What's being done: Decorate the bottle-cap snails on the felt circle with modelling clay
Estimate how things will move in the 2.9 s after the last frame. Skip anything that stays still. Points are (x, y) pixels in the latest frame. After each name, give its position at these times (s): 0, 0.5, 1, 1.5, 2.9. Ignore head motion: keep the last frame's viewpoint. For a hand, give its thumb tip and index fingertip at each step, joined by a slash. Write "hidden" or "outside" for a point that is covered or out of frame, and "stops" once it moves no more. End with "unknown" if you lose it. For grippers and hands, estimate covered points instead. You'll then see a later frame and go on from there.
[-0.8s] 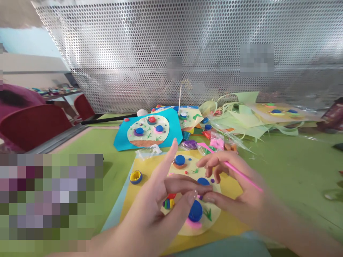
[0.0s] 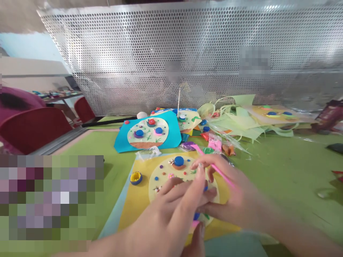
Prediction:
pink clay sculpting tool: (217, 169) (205, 174) (205, 175) (216, 164) (214, 161)
left hand: (193, 216)/(213, 170) (198, 223)/(222, 193) (199, 222)/(223, 187) (194, 217)/(213, 174) (187, 201)/(190, 160)
right hand: (196, 204)/(195, 173) (198, 203)/(188, 175) (198, 201)/(189, 175) (200, 191)/(197, 168) (199, 189)/(198, 170)

